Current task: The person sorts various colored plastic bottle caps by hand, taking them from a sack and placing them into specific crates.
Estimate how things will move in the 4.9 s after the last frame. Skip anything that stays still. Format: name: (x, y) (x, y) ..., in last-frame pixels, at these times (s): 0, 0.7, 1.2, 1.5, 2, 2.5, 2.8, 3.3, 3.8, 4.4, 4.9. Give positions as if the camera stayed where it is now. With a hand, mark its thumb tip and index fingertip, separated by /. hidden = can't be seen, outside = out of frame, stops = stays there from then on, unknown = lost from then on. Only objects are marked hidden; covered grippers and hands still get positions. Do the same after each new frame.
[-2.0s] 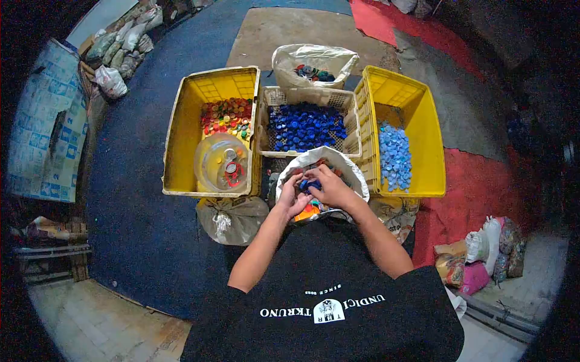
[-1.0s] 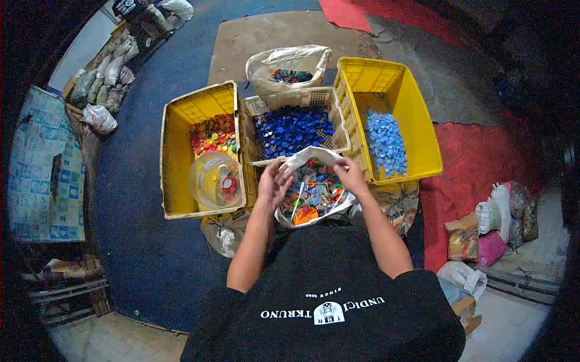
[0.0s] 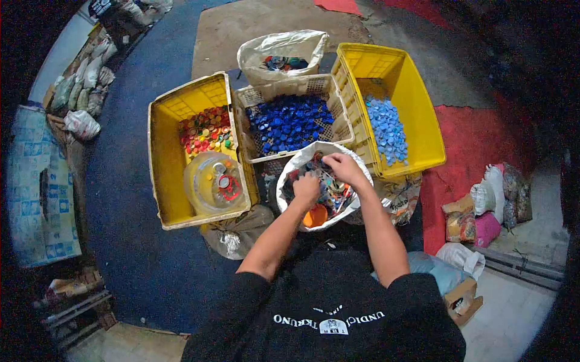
handful of dark blue caps: (336, 173) (351, 174) (342, 171) (337, 169) (328, 166) (333, 182) (331, 186) (333, 182) (317, 189) hidden hidden
dark blue bottle cap: hidden (307, 196) (303, 191) (299, 190) (300, 192) (316, 183) (304, 182) (299, 184) (293, 186) hidden hidden
left hand: (314, 185)/(314, 182) (317, 197)/(308, 193) (306, 196)/(302, 186) (303, 195)/(300, 184) (303, 196)/(303, 188) (331, 183)/(325, 180) (319, 180)/(315, 179) (303, 175)/(310, 180) (276, 170)/(297, 176) (291, 207)/(265, 189) (285, 218)/(273, 201)
right hand: (324, 160)/(324, 163) (354, 167)/(346, 166) (348, 171)/(349, 171) (330, 171)/(333, 171) (324, 169)/(331, 165) (332, 183)/(332, 174) (323, 181)/(318, 181) (330, 178)/(329, 178) (321, 179)/(315, 176) (318, 188)/(319, 182) (323, 195)/(326, 191)

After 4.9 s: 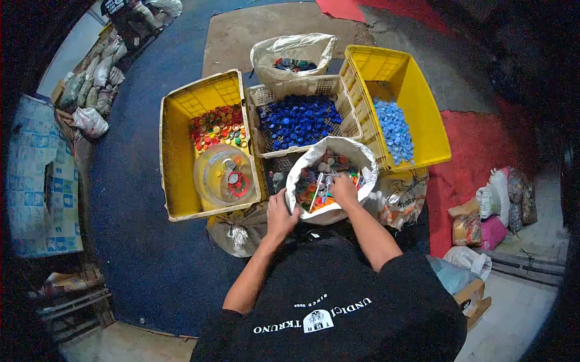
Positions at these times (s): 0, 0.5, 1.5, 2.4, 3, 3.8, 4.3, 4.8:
light blue bottle cap: hidden hidden (304, 196) (297, 206) (320, 219) (341, 216) (332, 231) (356, 200)
handful of light blue caps: hidden (354, 194) hidden hidden hidden hidden hidden (380, 184)
left hand: (296, 207)/(285, 189) (313, 176)/(312, 178) (308, 201)/(302, 185) (304, 209)/(292, 201) (328, 221)/(315, 216) (349, 219)/(337, 212) (340, 234)/(329, 228) (354, 204)/(353, 199)
right hand: (333, 187)/(336, 185) (360, 187)/(355, 184) (316, 181)/(316, 177) (314, 184)/(313, 181) (315, 187)/(314, 182) (342, 160)/(341, 151) (317, 181)/(320, 178) (382, 173)/(373, 176)

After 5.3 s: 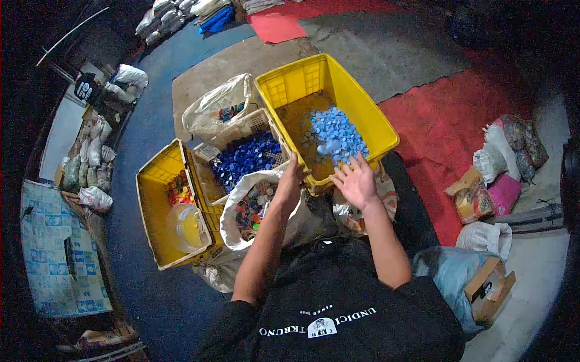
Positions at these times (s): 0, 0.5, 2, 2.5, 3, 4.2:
white sack of mixed caps: (261, 210) (260, 212) (251, 222) (256, 221) (248, 217) (248, 217)
left hand: (295, 154)/(309, 156) (281, 246)/(267, 230) (289, 261)/(287, 255) (275, 236)/(270, 227) (279, 248)/(276, 244) (277, 236)/(276, 240)
right hand: (361, 154)/(348, 157) (301, 207)/(302, 202) (274, 214)/(261, 205) (287, 241)/(285, 234) (296, 242)/(294, 244) (280, 225)/(283, 219)

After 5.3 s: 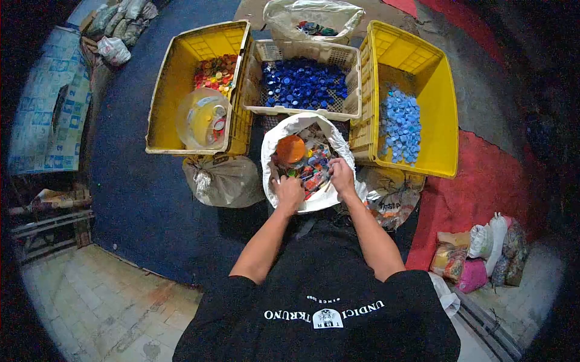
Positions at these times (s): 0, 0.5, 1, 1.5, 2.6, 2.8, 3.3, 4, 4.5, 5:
handful of light blue caps: hidden (296, 181) (296, 181) (300, 186) (295, 181) (301, 183) (278, 190) (293, 191) (304, 192) (323, 207)
left hand: (301, 192)/(298, 187) (300, 183)/(291, 179) (303, 184)/(298, 174) (306, 189)/(301, 179) (290, 170)/(301, 171) (292, 168)/(305, 171) (267, 178)/(281, 179) (289, 180)/(299, 184) (314, 188)/(315, 185) (306, 180)/(330, 186)
right hand: (335, 163)/(331, 165) (335, 153)/(332, 152) (341, 175)/(338, 172) (346, 168)/(346, 157) (322, 174)/(328, 164) (305, 190)/(306, 172) (315, 166)/(313, 159) (322, 181)/(326, 173) (317, 197)/(318, 184) (332, 216)/(330, 206)

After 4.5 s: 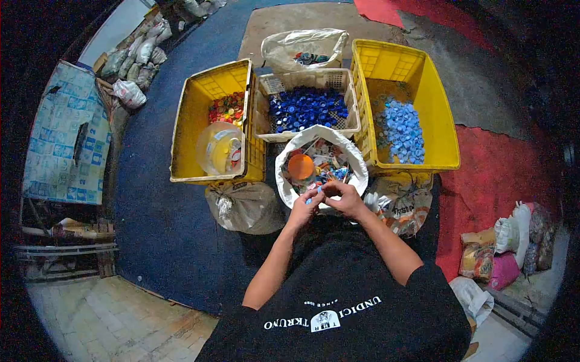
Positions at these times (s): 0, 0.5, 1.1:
handful of light blue caps: (313, 196) (330, 206) hidden
left hand: (320, 191)/(323, 191) (312, 184)/(335, 188) (346, 153)/(363, 160)
right hand: (324, 198)/(324, 188) (338, 211)/(335, 202) (406, 204)/(407, 201)

